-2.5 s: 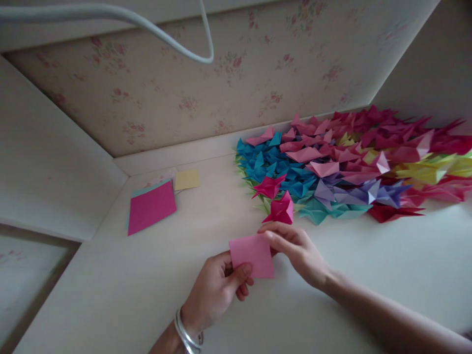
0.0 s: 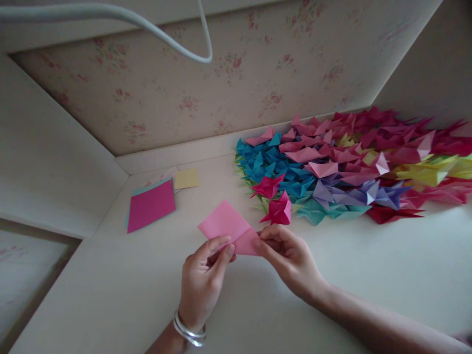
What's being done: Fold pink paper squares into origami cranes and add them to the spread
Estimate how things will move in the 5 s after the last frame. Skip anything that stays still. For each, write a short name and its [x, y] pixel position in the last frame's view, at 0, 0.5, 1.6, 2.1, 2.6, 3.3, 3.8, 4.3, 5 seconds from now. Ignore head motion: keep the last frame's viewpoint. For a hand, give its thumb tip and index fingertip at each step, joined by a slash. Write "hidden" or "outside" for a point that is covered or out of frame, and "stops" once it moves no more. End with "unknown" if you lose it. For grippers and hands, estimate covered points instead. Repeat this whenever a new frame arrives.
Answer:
light pink origami paper: [230, 230] [232, 230] [230, 239] [225, 232] [225, 231] [234, 238] [235, 233] [236, 231] [242, 236]
left hand: [232, 248]/[231, 241] [232, 249]/[223, 235] [239, 250]/[242, 263] [230, 242]/[232, 250] [226, 238]/[229, 254] [214, 242]/[219, 222] [225, 243]/[227, 239] [228, 251]/[229, 245] [234, 248]/[230, 235]
right hand: [256, 241]/[258, 245] [256, 239]/[259, 241] [248, 252]/[252, 240] [245, 250]/[246, 247] [252, 248]/[248, 229] [253, 263]/[242, 248] [256, 256]/[248, 256] [257, 243]/[256, 252] [252, 244]/[253, 251]

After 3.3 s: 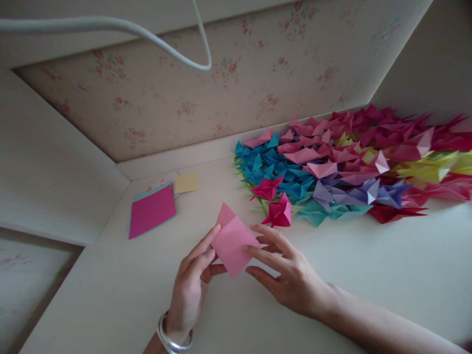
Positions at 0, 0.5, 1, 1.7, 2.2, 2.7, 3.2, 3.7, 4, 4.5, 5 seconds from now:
light pink origami paper: [234, 242] [235, 237] [236, 235] [242, 240] [242, 244] [250, 249] [247, 245] [247, 246] [251, 249] [221, 230] [239, 239]
left hand: [214, 246]/[219, 226] [224, 247]/[227, 243] [228, 255]/[229, 248] [234, 251]/[230, 238] [235, 253]/[238, 255] [241, 259]/[242, 266] [240, 255]/[242, 262] [240, 256]/[243, 257] [243, 259]/[244, 263] [213, 238]/[211, 236] [230, 247]/[230, 247]
right hand: [254, 267]/[242, 252] [256, 259]/[248, 260] [257, 246]/[256, 255] [252, 247]/[253, 254] [251, 248]/[249, 250] [241, 267]/[246, 260] [242, 265]/[247, 262] [243, 264]/[245, 258] [240, 272]/[245, 262] [247, 258]/[248, 254] [245, 257]/[242, 262]

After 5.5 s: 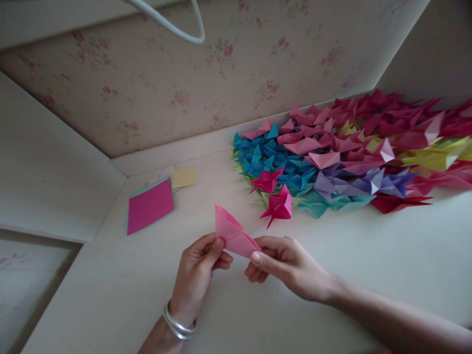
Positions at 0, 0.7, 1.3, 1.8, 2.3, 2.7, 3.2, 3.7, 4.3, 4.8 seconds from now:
light pink origami paper: [233, 234] [249, 265] [254, 272] [255, 273] [254, 272] [254, 272] [253, 270] [259, 265] [253, 269] [250, 270]
left hand: [226, 238]/[228, 244] [232, 252]/[237, 264] [238, 256]/[243, 270] [241, 256]/[243, 273] [239, 256]/[243, 269] [239, 256]/[243, 271] [237, 253]/[239, 269] [242, 251]/[248, 250] [237, 249]/[238, 241] [234, 246]/[234, 235]
right hand: [251, 254]/[245, 268] [260, 257]/[252, 275] [262, 273]/[254, 283] [265, 266]/[254, 286] [261, 266]/[247, 287] [263, 263]/[258, 285] [258, 255]/[253, 274] [264, 258]/[253, 223] [266, 247]/[255, 225] [251, 244]/[249, 258]

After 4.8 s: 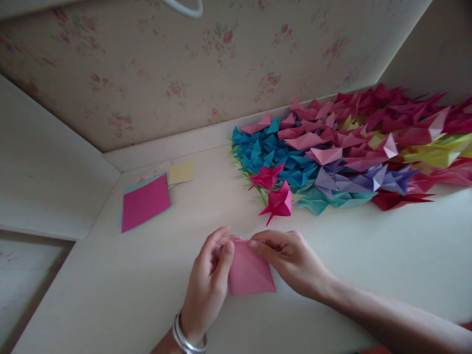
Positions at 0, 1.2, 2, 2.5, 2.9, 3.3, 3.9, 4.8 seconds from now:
light pink origami paper: [250, 268] [248, 275] [249, 276] [245, 266] [240, 261] [240, 260] [242, 269] [243, 242]
left hand: [233, 244]/[233, 233] [233, 245]/[241, 252] [238, 245]/[243, 261] [231, 246]/[233, 264] [222, 238]/[226, 254] [222, 237]/[226, 252] [229, 243]/[229, 266] [239, 261]/[232, 236]
right hand: [250, 242]/[248, 256] [251, 244]/[266, 266] [249, 249]/[247, 253] [237, 282]/[246, 280] [240, 267]/[248, 276] [241, 268]/[248, 274] [236, 292]/[244, 293] [260, 233]/[252, 231]

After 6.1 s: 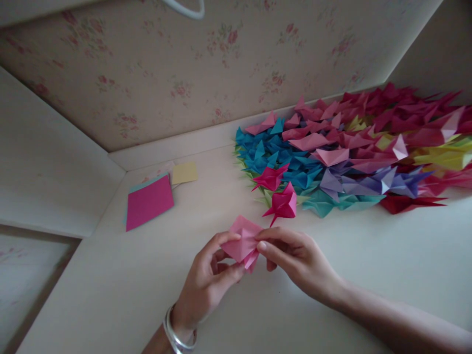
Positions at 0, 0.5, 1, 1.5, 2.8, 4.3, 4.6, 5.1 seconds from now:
light pink origami paper: [243, 243] [240, 250] [245, 259] [254, 255] [255, 262] [250, 283] [248, 283] [236, 271]
left hand: [245, 264]/[242, 241] [247, 265]/[251, 256] [244, 254]/[248, 271] [245, 256]/[254, 264] [242, 256]/[246, 234] [243, 249]/[243, 272] [242, 247]/[239, 270] [233, 240]/[234, 253]
right hand: [257, 246]/[252, 248] [253, 268]/[245, 252] [253, 250]/[252, 260] [260, 237]/[257, 248] [257, 238]/[249, 237] [247, 263]/[240, 251] [252, 258]/[241, 251] [263, 270]/[240, 250]

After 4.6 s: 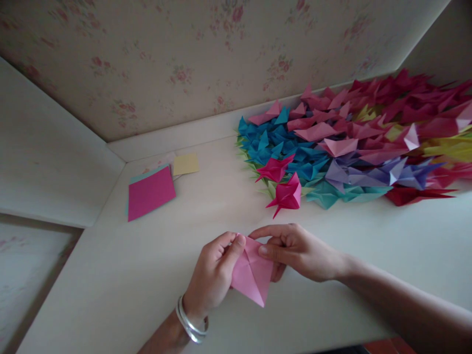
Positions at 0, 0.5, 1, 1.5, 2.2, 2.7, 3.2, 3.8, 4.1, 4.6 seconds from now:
light pink origami paper: [252, 270] [240, 259] [249, 246] [249, 252] [256, 256] [258, 259] [261, 255] [263, 248] stops
left hand: [246, 237]/[243, 259] [236, 229]/[237, 242] [246, 252]/[254, 245] [255, 254]/[252, 258] [242, 255]/[248, 247] [240, 255]/[244, 257] [245, 254]/[254, 263] [244, 258]/[264, 268] [246, 259]/[254, 243] [246, 246]/[252, 247]
right hand: [257, 247]/[244, 240] [268, 258]/[245, 239] [271, 235]/[260, 235] [261, 249]/[258, 256] [275, 240]/[267, 240] [277, 243]/[268, 248] [275, 239]/[266, 244] [262, 249]/[261, 249] [262, 243]/[260, 238] [261, 244]/[259, 242]

